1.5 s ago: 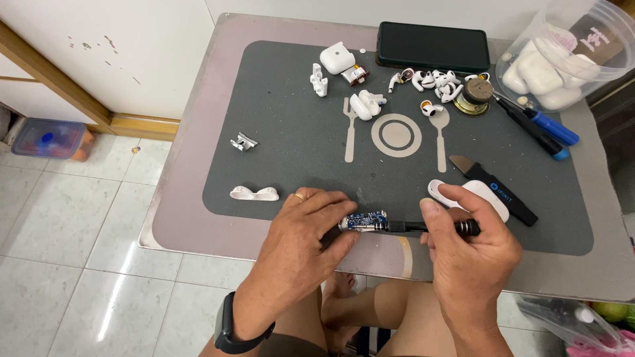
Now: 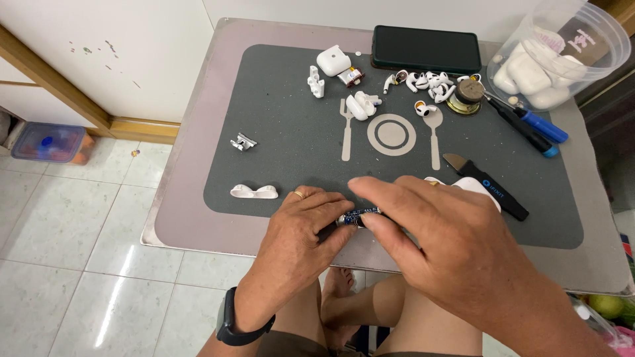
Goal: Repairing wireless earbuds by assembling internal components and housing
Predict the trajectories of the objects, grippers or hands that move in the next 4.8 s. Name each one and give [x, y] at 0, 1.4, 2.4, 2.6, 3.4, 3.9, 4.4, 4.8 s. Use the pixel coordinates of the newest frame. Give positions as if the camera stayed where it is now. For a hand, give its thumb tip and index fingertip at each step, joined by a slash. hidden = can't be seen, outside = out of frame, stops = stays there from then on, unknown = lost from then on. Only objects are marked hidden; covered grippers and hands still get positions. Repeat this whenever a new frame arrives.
black precision screwdriver: hidden hidden hidden hidden [589, 189] [551, 194] stops
white case insert with blue circuit board: [358, 216] hidden hidden hidden [364, 218] [363, 218] [362, 205] [346, 172]
left hand: [354, 225]/[354, 203] [342, 225]/[354, 206] [341, 224]/[340, 230] [344, 225]/[347, 228] [353, 229]/[361, 197] [350, 227]/[358, 196] [354, 213]/[358, 193] [346, 184]/[350, 157]
right hand: [370, 211]/[355, 183] [346, 207]/[305, 169] [339, 201]/[307, 187] [339, 207]/[305, 168] [583, 185]/[598, 177] [556, 195]/[565, 185] unknown

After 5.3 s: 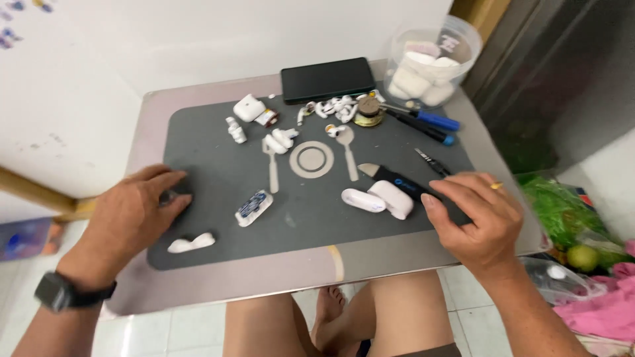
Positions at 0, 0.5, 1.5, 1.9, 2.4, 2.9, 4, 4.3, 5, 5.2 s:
small metal hinge piece: [169, 196] [111, 220] [306, 212] [296, 215] [303, 213] [365, 211] [368, 209] [371, 215] [342, 218] [336, 210]
white case lid shell: [363, 200] [344, 200] [327, 223] [339, 225] [357, 194] [373, 204] [374, 213] [375, 218] [348, 221] [338, 211]
left hand: [183, 197]/[183, 174] [132, 217]/[139, 207] [304, 219]/[312, 199] [296, 219]/[302, 201] [312, 217]/[308, 209] [365, 217]/[362, 202] [369, 218]/[373, 215] [371, 222]/[373, 227] [347, 219]/[352, 226] [339, 211]/[348, 209]
right hand: [426, 190]/[431, 185] [352, 211]/[353, 214] [343, 198]/[337, 184] [331, 230]/[329, 215] [341, 197]/[342, 167] [388, 182]/[364, 179] [389, 195]/[361, 195] [388, 192]/[356, 197] [374, 202]/[342, 192] [355, 216]/[342, 189]

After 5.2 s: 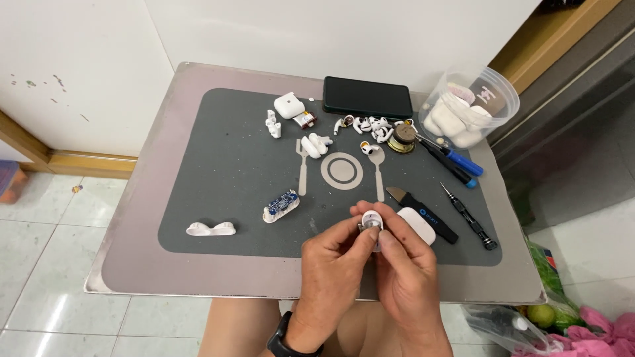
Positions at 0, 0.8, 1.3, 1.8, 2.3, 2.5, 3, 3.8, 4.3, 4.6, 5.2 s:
small metal hinge piece: [369, 226] [375, 218] [378, 221] [379, 226] [380, 231] [380, 233] [395, 227] [379, 223] [381, 221] [376, 224] hidden
white case lid shell: [372, 228] [377, 219] [380, 222] [382, 225] [382, 230] [382, 233] [399, 228] [393, 226] [391, 226] [388, 224] [389, 229]
white contoured lid liner: [210, 229] [210, 229] [210, 229] [210, 229] [210, 229] [210, 229] [210, 229] [390, 227] stops
left hand: [375, 228]/[382, 228] [369, 224]/[376, 229] [371, 220]/[378, 226] [372, 227]/[381, 234] [370, 231]/[379, 237] [372, 232]/[379, 234] [212, 267]/[211, 238] [379, 239]/[383, 234] [389, 233]/[383, 222] [384, 237]/[382, 220] [385, 232]/[380, 207]
right hand: [385, 236]/[377, 207] [381, 231]/[380, 207] [385, 238]/[390, 212] [399, 232]/[387, 214] [394, 238]/[387, 216] [392, 243]/[389, 218] [410, 236]/[405, 208] [401, 238]/[400, 206] [403, 237]/[399, 205] [401, 235]/[396, 205] [397, 235]/[390, 212]

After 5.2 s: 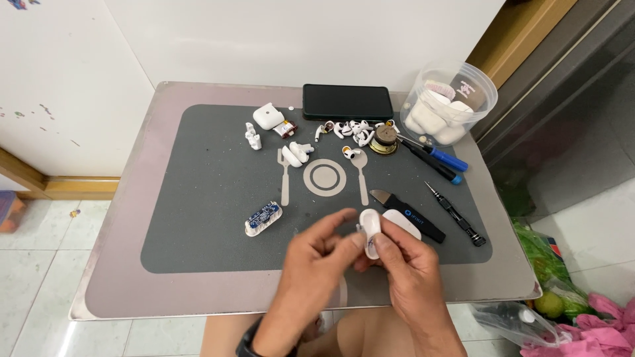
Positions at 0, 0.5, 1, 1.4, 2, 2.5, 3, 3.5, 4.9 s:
white case insert with blue circuit board: [263, 218] [263, 218] [263, 218] [263, 218] [263, 218] [263, 218] [263, 218] [263, 218] [302, 224]
white case lid shell: [371, 234] [352, 241] [357, 250] [354, 253] [359, 255] [360, 255] [355, 269] [344, 231] [346, 229]
white contoured lid liner: [371, 231] [350, 239] [355, 250] [352, 254] [359, 255] [361, 254] [363, 268] [346, 230] hidden
left hand: [363, 238]/[359, 213] [346, 227]/[351, 243] [349, 233]/[355, 238] [343, 240]/[347, 248] [342, 238]/[348, 243] [345, 240]/[350, 245] [340, 245]/[343, 260] [295, 273]/[295, 254] [289, 211]/[303, 195]
right hand: [378, 239]/[372, 217] [356, 255]/[353, 224] [362, 258]/[359, 228] [366, 251]/[355, 238] [376, 246]/[357, 236] [359, 259]/[353, 240] [345, 282]/[353, 246] [337, 240]/[336, 226] [339, 241]/[346, 209]

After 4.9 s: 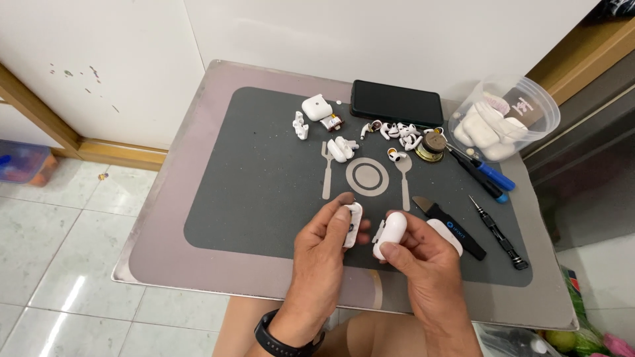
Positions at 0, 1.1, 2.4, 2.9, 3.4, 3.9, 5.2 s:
white case insert with blue circuit board: [351, 224] [362, 225] stops
left hand: [343, 209]/[355, 195] [354, 219]/[368, 205] [365, 228]/[368, 202] [366, 229]/[367, 202] [363, 227]/[361, 199] [367, 230]/[369, 200] [365, 223]/[367, 196]
right hand: [384, 246]/[392, 214] [373, 243]/[381, 209] [379, 241]/[385, 209] [376, 243]/[385, 211] [386, 238]/[385, 209] [382, 240]/[387, 209] [392, 233]/[397, 209]

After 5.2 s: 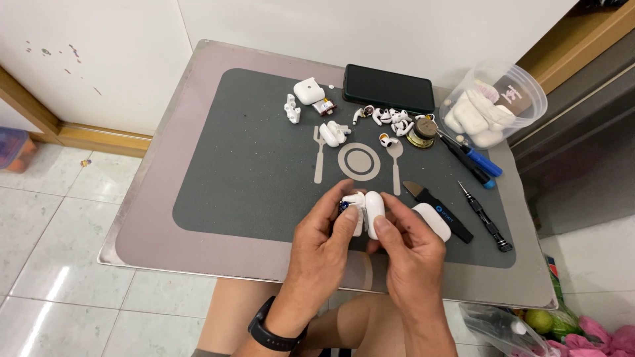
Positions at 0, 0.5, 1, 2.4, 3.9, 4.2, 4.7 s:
white case insert with blue circuit board: [352, 212] [351, 210] [351, 214] [352, 218] [345, 221] [409, 228] [469, 217]
small metal hinge piece: hidden hidden hidden [365, 219] [358, 223] [383, 220] [422, 216]
white case lid shell: [375, 214] [373, 211] [374, 213] [374, 215] [364, 218] [429, 227] [488, 224]
left hand: [351, 210]/[354, 183] [354, 213]/[354, 185] [356, 212]/[355, 188] [352, 214]/[358, 192] [342, 218]/[337, 195] [346, 267]/[353, 289] [444, 240]/[450, 240]
right hand: [379, 220]/[384, 197] [373, 219]/[375, 203] [372, 219]/[373, 208] [377, 220]/[379, 202] [371, 239]/[365, 205] [427, 250]/[418, 221] [483, 238]/[488, 214]

